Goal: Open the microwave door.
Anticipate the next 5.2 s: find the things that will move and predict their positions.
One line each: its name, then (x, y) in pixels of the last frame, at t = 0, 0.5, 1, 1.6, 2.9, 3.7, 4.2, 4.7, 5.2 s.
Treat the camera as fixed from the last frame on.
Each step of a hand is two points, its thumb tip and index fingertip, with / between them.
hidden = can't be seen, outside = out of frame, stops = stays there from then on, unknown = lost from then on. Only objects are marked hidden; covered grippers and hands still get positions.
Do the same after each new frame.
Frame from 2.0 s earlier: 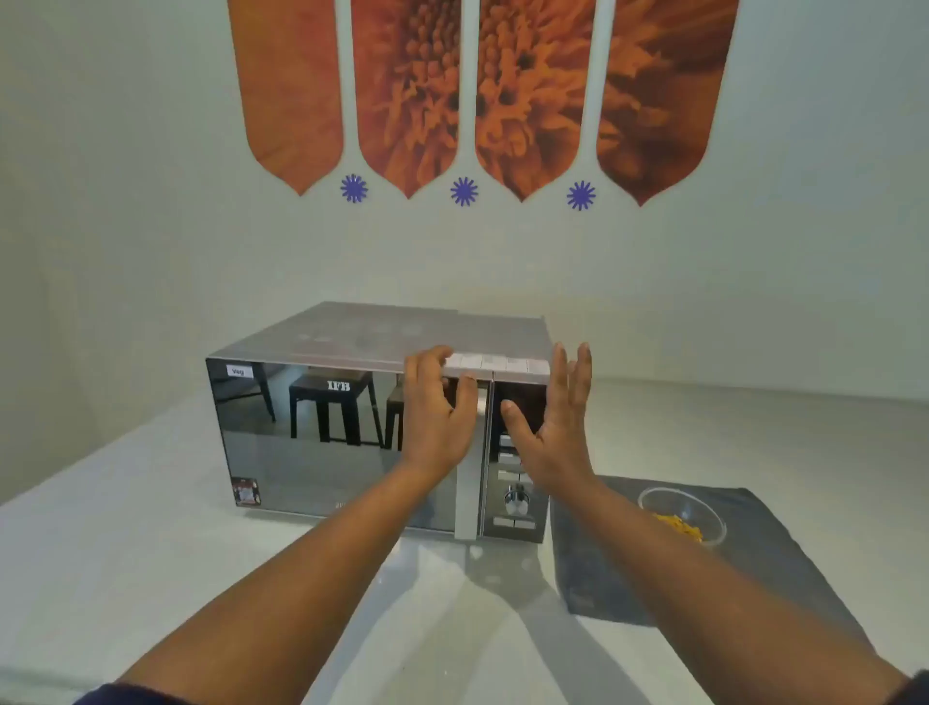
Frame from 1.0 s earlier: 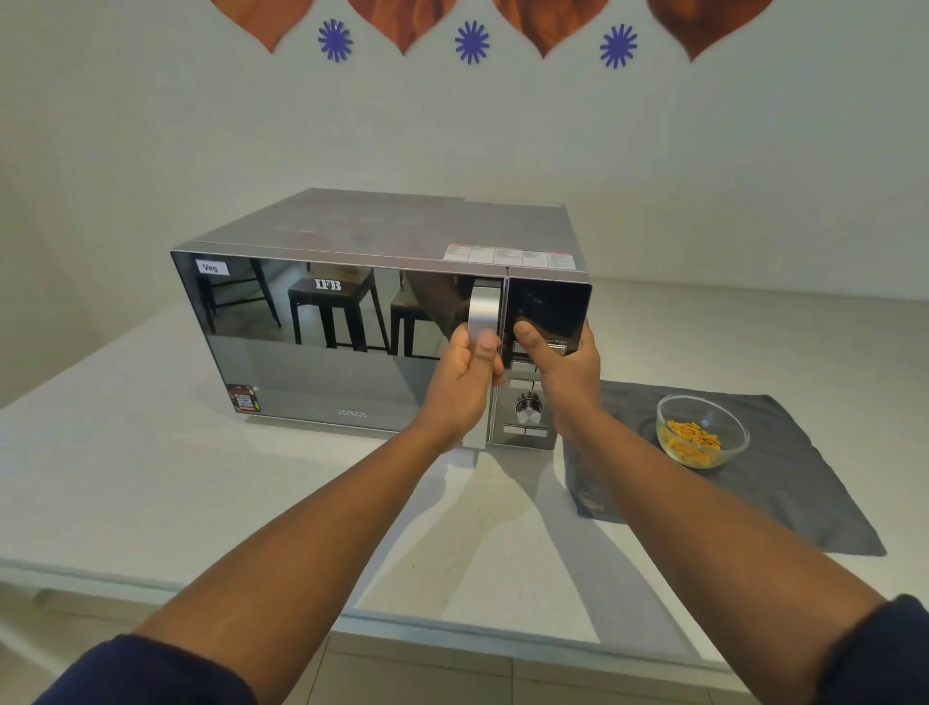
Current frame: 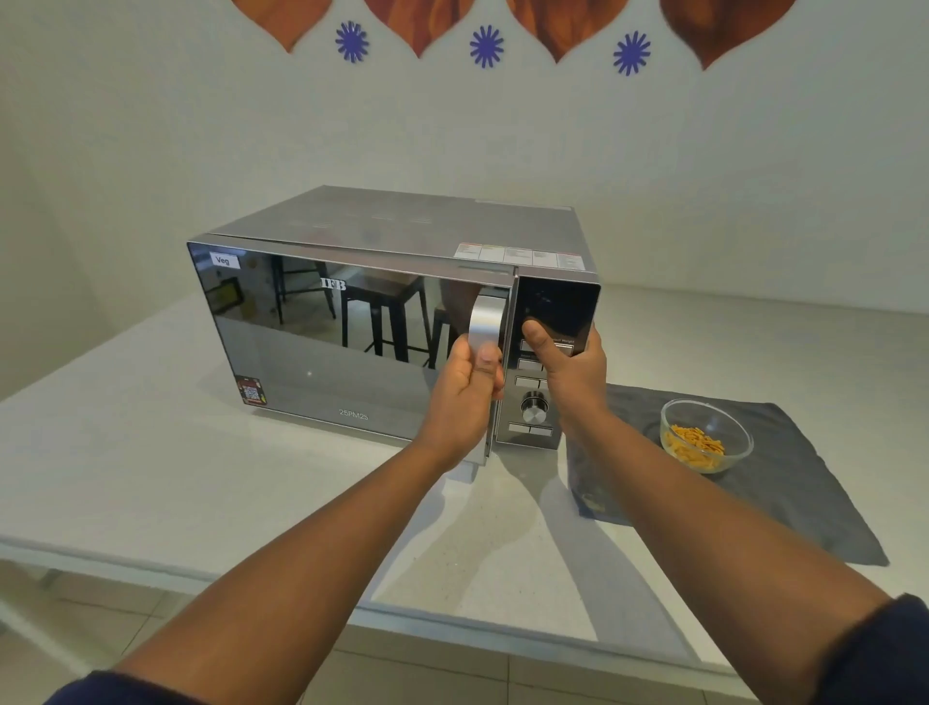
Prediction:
mirrored microwave door: (348, 349) (347, 349) (344, 358) (348, 392) (196, 467) (63, 442) (52, 437) (50, 438) (84, 424)
left hand: (489, 344)/(501, 349) (489, 336)/(446, 303) (487, 309)/(477, 302) (428, 281)/(430, 308) (191, 309)/(188, 284) (138, 301)/(152, 275) (120, 301)/(139, 265) (121, 303)/(145, 271) (345, 286)/(360, 220)
right hand: (529, 319)/(563, 306) (525, 322)/(621, 280) (537, 294)/(542, 260) (492, 290)/(480, 250) (465, 288)/(471, 257) (462, 287)/(469, 252) (460, 287)/(470, 253) (462, 288)/(470, 254) (534, 312)/(546, 251)

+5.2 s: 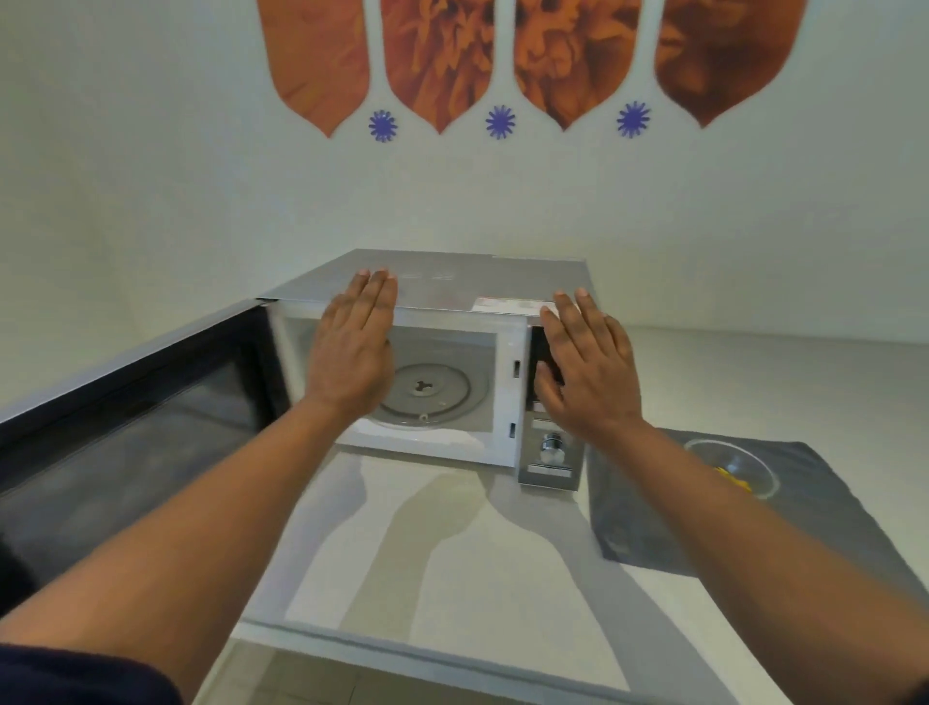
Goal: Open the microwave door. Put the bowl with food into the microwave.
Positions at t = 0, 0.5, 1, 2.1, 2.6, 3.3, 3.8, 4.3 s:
glass bowl with orange food: (730, 471) (730, 471) (730, 471) (695, 495) (599, 519) (441, 470) (414, 391) (417, 370)
left hand: (371, 340)/(384, 283) (639, 377)/(666, 321) (673, 435)/(666, 421) (655, 462)/(658, 451) (563, 489)/(564, 477) (409, 450)/(417, 435) (386, 372)/(399, 366) (401, 349)/(408, 348)
right hand: (543, 358)/(550, 303) (727, 407)/(748, 358) (778, 464)/(771, 455) (739, 477)/(719, 475) (637, 503)/(621, 497) (472, 454)/(473, 442) (440, 383)/(428, 384) (439, 356)/(437, 359)

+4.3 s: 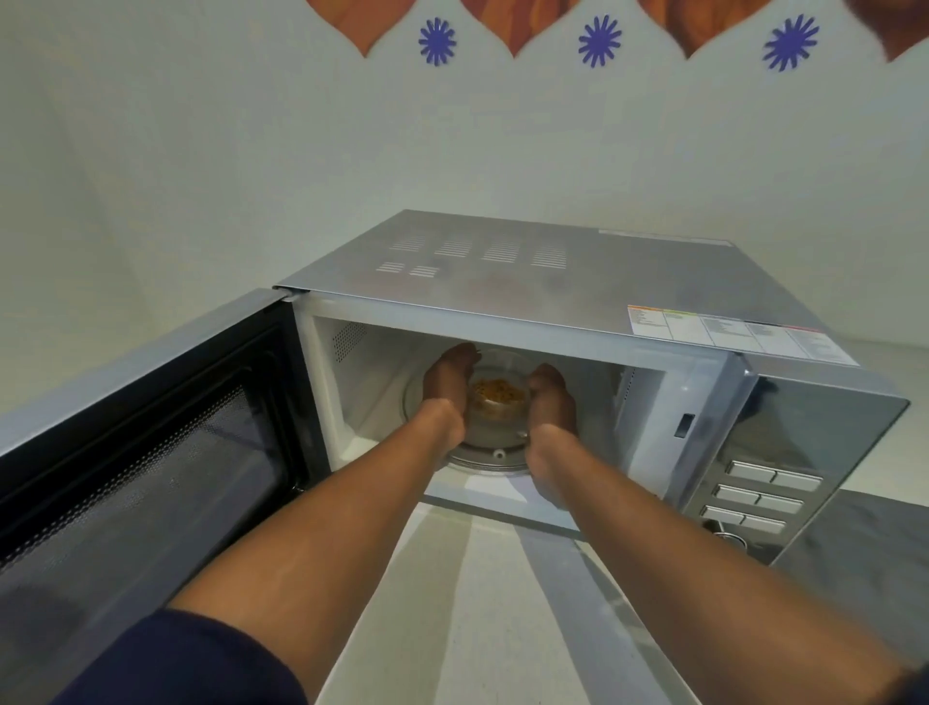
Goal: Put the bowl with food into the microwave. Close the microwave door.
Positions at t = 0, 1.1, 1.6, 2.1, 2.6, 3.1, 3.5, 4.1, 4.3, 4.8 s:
mirrored microwave door: (145, 494) (145, 494) (145, 494) (117, 506) (209, 536) (294, 530) (392, 476) (451, 440) (454, 435) (446, 427)
left hand: (476, 357)/(481, 353) (447, 369)/(456, 373) (407, 357)/(393, 354) (235, 414)/(168, 329) (191, 386)/(204, 383) (310, 372)/(281, 371) (431, 344)/(393, 292) (613, 337)/(589, 310) (675, 356)/(642, 310) (709, 366)/(671, 321)
right hand: (535, 375)/(520, 371) (531, 399)/(539, 363) (563, 423)/(554, 403) (726, 385)/(725, 327) (756, 403)/(744, 360) (757, 407)/(743, 364) (752, 406)/(738, 362) (779, 372)/(725, 356) (756, 390)/(725, 336) (730, 363)/(717, 329)

